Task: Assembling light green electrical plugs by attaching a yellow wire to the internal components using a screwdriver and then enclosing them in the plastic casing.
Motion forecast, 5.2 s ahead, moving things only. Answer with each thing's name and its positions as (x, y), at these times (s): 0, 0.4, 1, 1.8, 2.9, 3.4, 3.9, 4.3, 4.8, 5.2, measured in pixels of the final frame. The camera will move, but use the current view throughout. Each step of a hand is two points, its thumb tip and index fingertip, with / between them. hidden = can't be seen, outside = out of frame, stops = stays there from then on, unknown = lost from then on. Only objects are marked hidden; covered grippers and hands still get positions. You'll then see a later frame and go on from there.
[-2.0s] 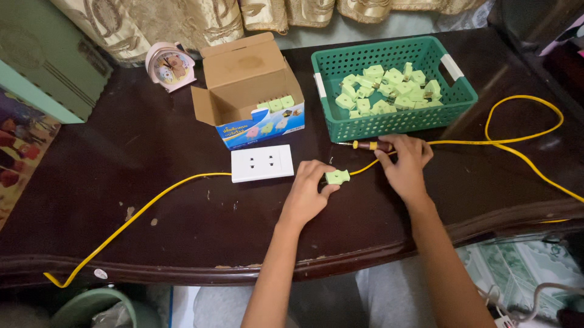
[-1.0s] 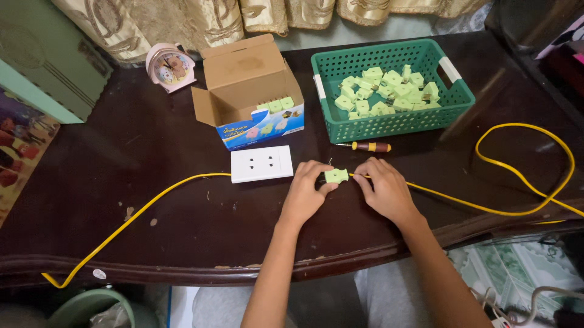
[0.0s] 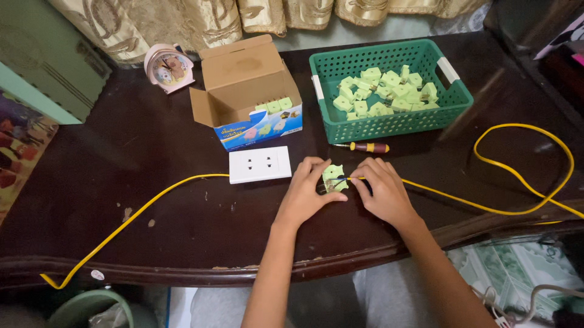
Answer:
yellow wire with stripped end: (566, 180) (565, 179) (567, 179) (568, 178) (568, 178) (571, 189) (575, 206) stops
maroon and yellow screwdriver: (362, 147) (362, 147) (362, 147) (362, 147) (362, 147) (362, 147) (361, 145) (361, 151) (346, 170) (347, 169)
metal plug prong: (328, 186) (326, 182) (333, 175) (332, 172) (331, 168) (322, 162) (321, 160) stops
left hand: (344, 197)/(330, 163) (343, 199)/(330, 164) (346, 199)/(328, 162) (324, 172)/(327, 171) (328, 173)/(327, 171) (318, 166)/(318, 168) (317, 165)/(317, 163) (313, 163)/(311, 158) (313, 163)/(311, 154) (319, 166)/(317, 158)
right hand: (353, 180)/(354, 180) (355, 176)/(357, 175) (360, 170)/(360, 170) (362, 169)/(362, 168) (361, 169)/(361, 166) (388, 150)/(388, 149) (373, 149)/(381, 144) (361, 156)/(367, 150) (340, 176)/(344, 165) (340, 173)/(343, 165)

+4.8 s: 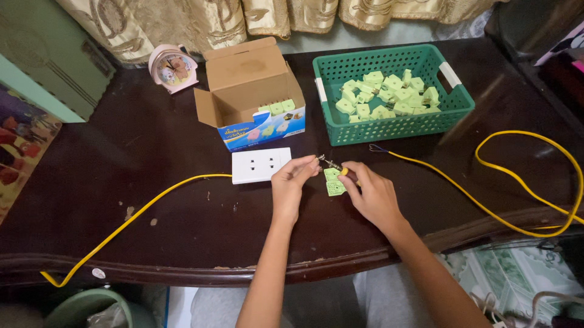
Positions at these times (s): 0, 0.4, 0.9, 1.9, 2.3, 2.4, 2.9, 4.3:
left hand: (315, 165)/(313, 156) (320, 168)/(319, 161) (323, 170)/(322, 163) (325, 173)/(324, 166) stops

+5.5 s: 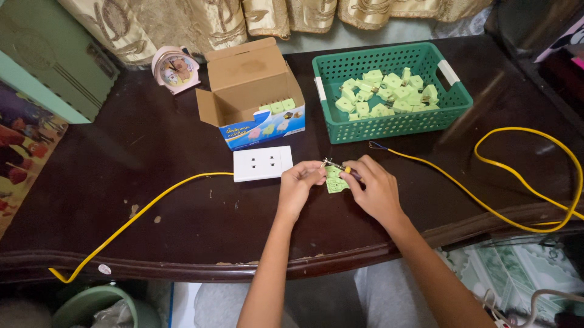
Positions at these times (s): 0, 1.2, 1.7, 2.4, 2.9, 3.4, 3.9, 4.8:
metal plug prong: (324, 163) (324, 164) (326, 164) (326, 164) (327, 164) (328, 163) (331, 182) (332, 182)
left hand: (323, 172)/(323, 166) (324, 173)/(324, 166) (324, 174)/(325, 167) (324, 173)/(325, 167) (325, 174)/(325, 167) (325, 172)/(324, 165) (327, 181)/(330, 180) (326, 182)/(328, 182)

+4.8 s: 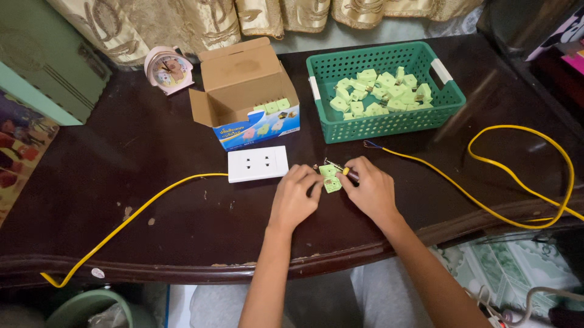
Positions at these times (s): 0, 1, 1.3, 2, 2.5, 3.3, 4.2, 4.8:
left hand: (320, 181)/(322, 181) (309, 163)/(309, 166) (310, 163)/(310, 163) (318, 167)/(314, 159) (316, 169)/(315, 162) stops

